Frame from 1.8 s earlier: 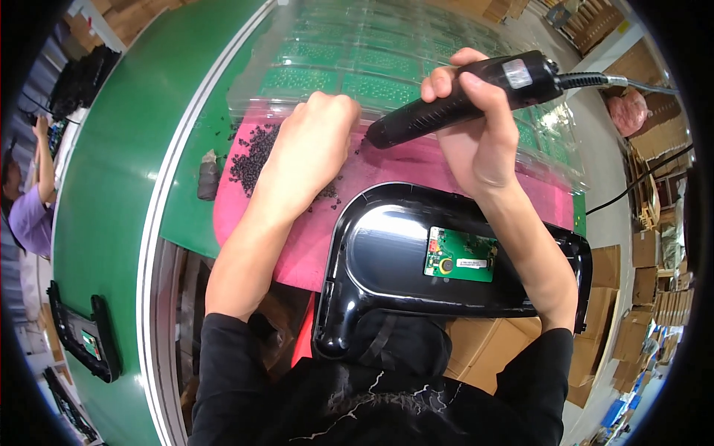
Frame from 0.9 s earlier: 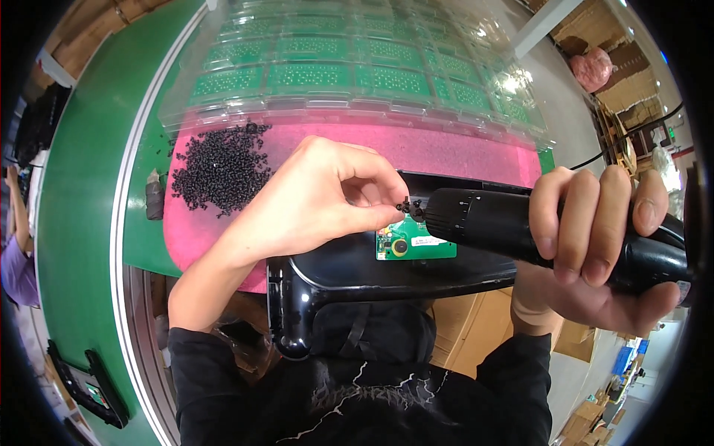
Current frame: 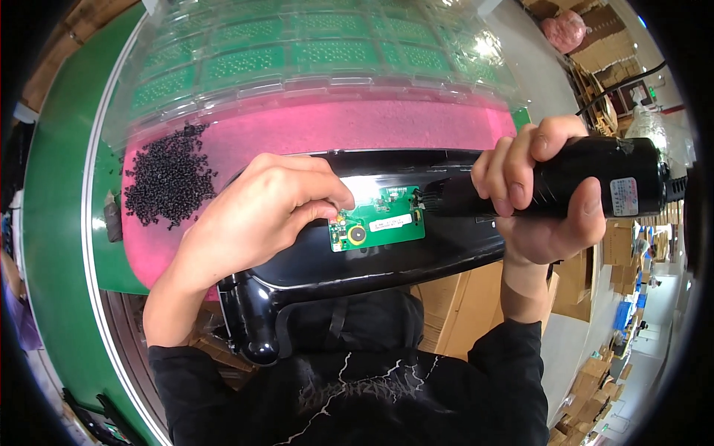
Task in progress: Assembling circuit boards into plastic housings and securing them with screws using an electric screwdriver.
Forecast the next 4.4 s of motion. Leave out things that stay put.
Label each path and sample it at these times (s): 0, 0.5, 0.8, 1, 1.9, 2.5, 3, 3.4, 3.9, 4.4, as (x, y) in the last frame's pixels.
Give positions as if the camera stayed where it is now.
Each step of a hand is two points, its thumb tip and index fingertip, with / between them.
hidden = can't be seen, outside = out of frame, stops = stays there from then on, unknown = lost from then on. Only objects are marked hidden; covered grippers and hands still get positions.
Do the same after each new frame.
black electric screwdriver: (547, 184) (537, 168) (534, 162) (540, 184) (511, 197) (501, 186) (474, 168) (449, 167) (502, 221) (509, 255)
black plastic housing with green circuit board: (374, 229) (372, 225) (373, 222) (369, 223) (362, 228) (362, 228) (356, 229) (357, 229) (367, 231) (364, 227)
small bunch of black screws: (417, 200) hidden hidden hidden (353, 200) (346, 191) (351, 192) (354, 193) (357, 194) hidden
left hand: (331, 212)/(346, 199) (300, 222)/(338, 209) (296, 218)/(337, 207) (304, 214)/(338, 203) (340, 203)/(354, 176) (321, 186)/(338, 173) (319, 148)/(317, 138) (323, 150)/(315, 141) (344, 196)/(346, 182) (343, 220)/(343, 200)
right hand: (610, 191)/(540, 140) (577, 178)/(514, 130) (556, 168)/(499, 126) (588, 205)/(521, 139) (669, 239)/(619, 150) (665, 206)/(594, 117) (569, 156)/(453, 110) (471, 168)/(405, 115) (662, 324)/(615, 184) (604, 356)/(554, 227)

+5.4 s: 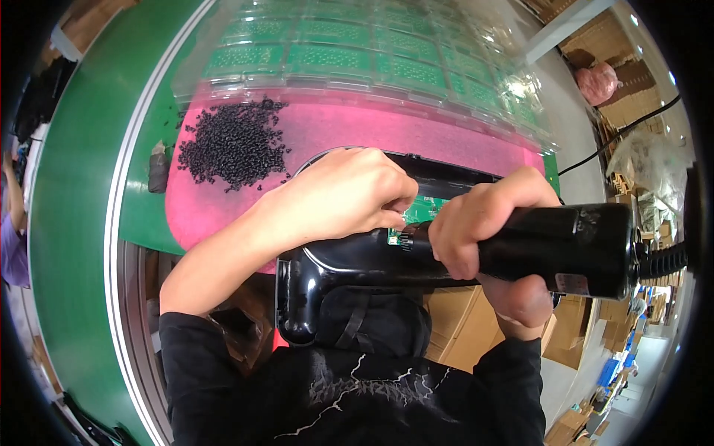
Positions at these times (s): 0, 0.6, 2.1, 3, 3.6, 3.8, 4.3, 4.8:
black electric screwdriver: (530, 245) (582, 246) (567, 234) (581, 254) (591, 236) (585, 228) (572, 204) (555, 153)
black plastic housing with green circuit board: (422, 229) (424, 230) (424, 230) (424, 230) (431, 230) (432, 230) (426, 233) (437, 245)
left hand: (399, 218)/(397, 201) (411, 262)/(439, 199) (407, 233)/(426, 219) (407, 241)/(413, 226) (386, 187)/(445, 172) (386, 182)/(443, 169) (374, 166)/(379, 147) (334, 198)/(353, 173)
right hand: (535, 304)/(493, 216) (637, 325)/(618, 242) (628, 311)/(610, 241) (615, 346)/(617, 272) (620, 264)/(582, 214) (614, 256)/(573, 212) (610, 194)/(570, 172) (500, 377)/(504, 370)

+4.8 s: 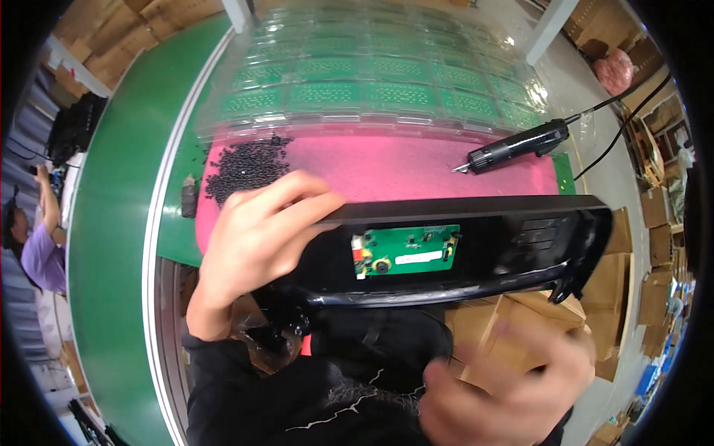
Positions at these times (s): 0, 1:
black plastic housing with green circuit board: (418, 254) (98, 241)
left hand: (319, 218)/(329, 196) (99, 261)/(97, 257)
right hand: (464, 382)/(456, 372) (475, 138)/(476, 109)

